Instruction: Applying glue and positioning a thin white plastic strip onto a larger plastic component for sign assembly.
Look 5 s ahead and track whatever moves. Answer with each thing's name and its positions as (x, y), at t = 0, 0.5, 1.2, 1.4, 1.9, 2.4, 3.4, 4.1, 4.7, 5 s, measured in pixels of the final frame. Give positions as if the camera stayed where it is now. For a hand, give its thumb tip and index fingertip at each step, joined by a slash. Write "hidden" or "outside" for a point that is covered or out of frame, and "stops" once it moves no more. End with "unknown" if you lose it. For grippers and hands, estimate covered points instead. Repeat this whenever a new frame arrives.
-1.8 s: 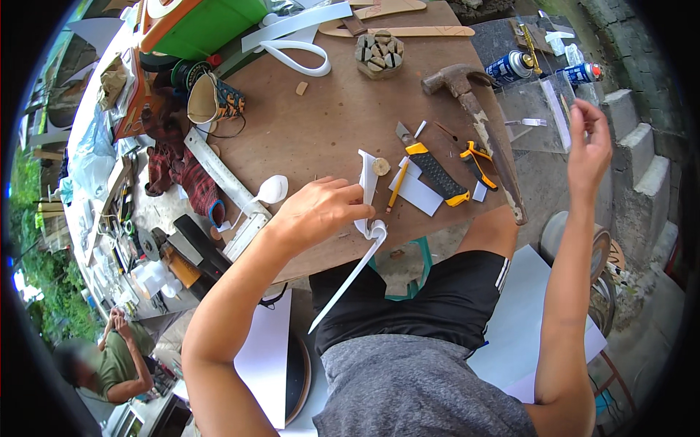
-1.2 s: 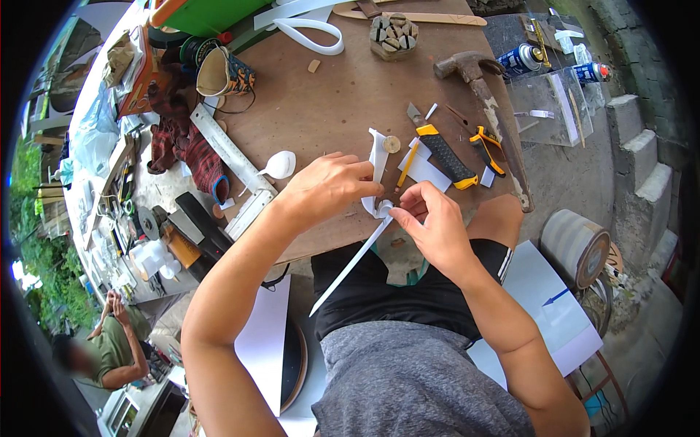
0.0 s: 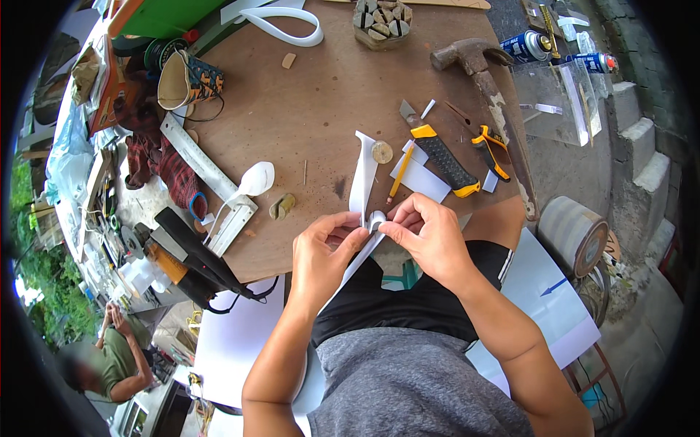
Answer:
right hand: (382, 226)/(399, 224) (383, 229)/(397, 225) (385, 232)/(393, 222) (385, 229)/(395, 220) (393, 205)/(372, 187) (386, 211)/(366, 196) (377, 217)/(361, 200) (382, 214)/(379, 201) stops

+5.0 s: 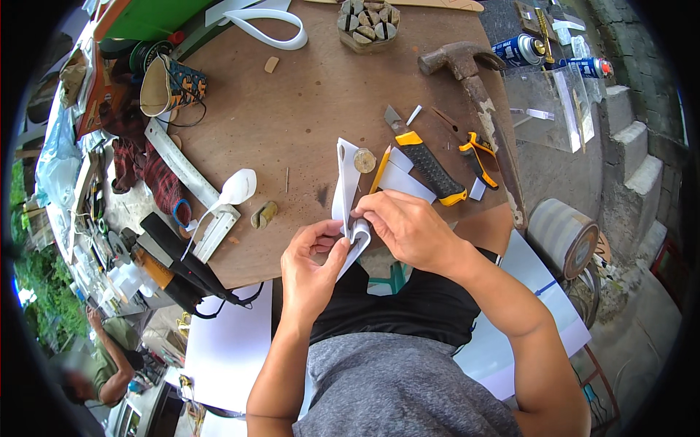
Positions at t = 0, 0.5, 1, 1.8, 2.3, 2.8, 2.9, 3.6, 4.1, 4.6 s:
left hand: (341, 241)/(335, 226) (341, 239)/(336, 224) (335, 238)/(335, 224) (345, 233)/(336, 223) (326, 236)/(337, 220) (342, 245)/(356, 221) (341, 244)/(354, 219) (311, 226)/(317, 216) (312, 221)/(315, 214) (308, 212)/(310, 207)
right hand: (366, 221)/(365, 211) (436, 242)/(436, 237) (476, 246)/(473, 243) (472, 239)/(471, 237) (476, 237)/(474, 233) (476, 236)/(475, 233) (476, 235)/(475, 233) (468, 237)/(467, 234) (464, 234)/(465, 231) (461, 232)/(461, 231)

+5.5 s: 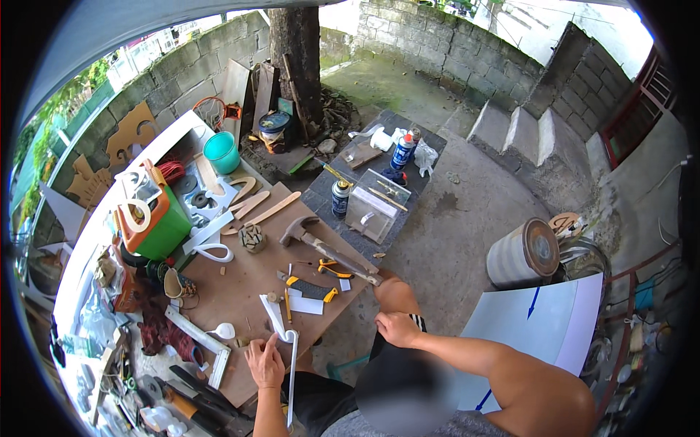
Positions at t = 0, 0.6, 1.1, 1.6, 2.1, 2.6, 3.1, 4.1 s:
right hand: (377, 324)/(378, 321) (382, 320)/(383, 318) (383, 320)/(383, 320) (384, 319)/(385, 318) (383, 320)/(384, 320) (383, 321)/(384, 319) (305, 298)/(299, 289) (269, 285)/(264, 273)

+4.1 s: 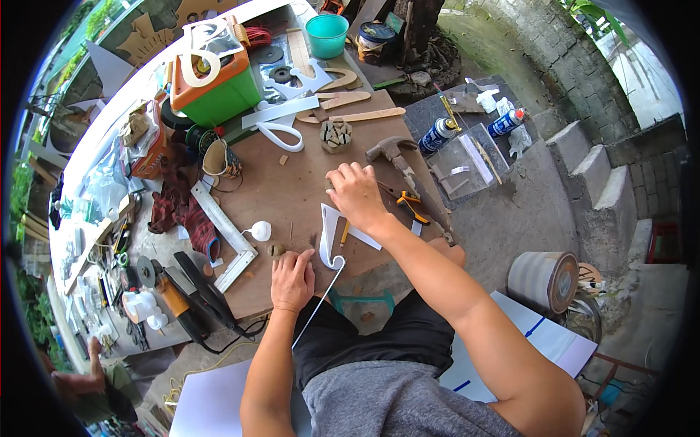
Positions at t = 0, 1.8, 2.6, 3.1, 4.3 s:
right hand: (329, 193)/(330, 178) (480, 154)/(481, 151) stops

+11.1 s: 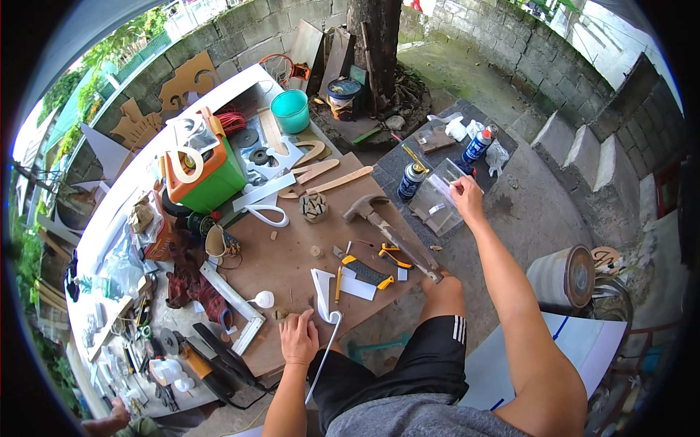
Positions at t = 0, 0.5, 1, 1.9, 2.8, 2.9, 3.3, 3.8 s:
long thin wooden stick: (454, 185) (455, 185) (456, 184) (465, 178) (407, 187) (363, 247) (337, 312) (313, 318)
right hand: (452, 187)/(454, 185) (453, 186)/(455, 186) (453, 185)/(455, 184) (459, 176)/(462, 175) (433, 186)/(419, 183) (375, 253)/(373, 239) (309, 337)/(325, 321) (298, 340)/(313, 321)

